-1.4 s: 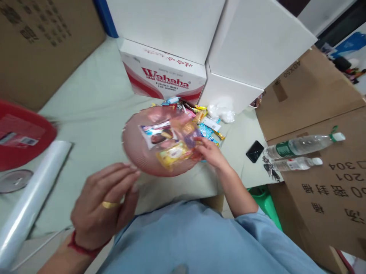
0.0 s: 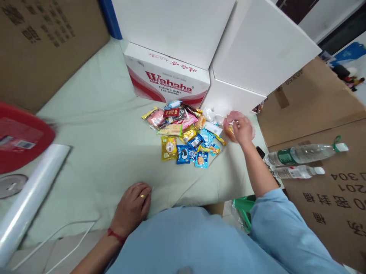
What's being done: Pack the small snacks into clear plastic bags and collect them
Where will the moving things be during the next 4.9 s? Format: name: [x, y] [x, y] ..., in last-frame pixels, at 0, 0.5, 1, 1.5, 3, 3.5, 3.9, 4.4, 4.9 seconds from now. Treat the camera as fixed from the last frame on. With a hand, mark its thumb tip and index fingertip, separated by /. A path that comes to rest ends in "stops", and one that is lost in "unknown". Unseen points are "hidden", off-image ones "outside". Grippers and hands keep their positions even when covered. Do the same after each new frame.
clear plastic bag: [220, 116] [211, 132] [200, 169] [198, 171] [184, 181] [191, 173] [190, 175] [196, 173] [178, 176]
left hand: [149, 192]/[153, 190] [153, 193]/[156, 194] [200, 172]/[193, 175] [188, 171]/[183, 174] [183, 167]/[177, 168] [184, 174]/[179, 164] [174, 180]/[175, 172] [188, 179]/[189, 179] [153, 170]/[151, 172]
right hand: [236, 124]/[235, 120] [215, 133]/[215, 135] [208, 169]/[207, 166] [206, 169]/[206, 169] [202, 178]/[201, 160] [199, 169]/[199, 169] [204, 169]/[206, 172] [209, 169]/[206, 167] [202, 181]/[202, 178]

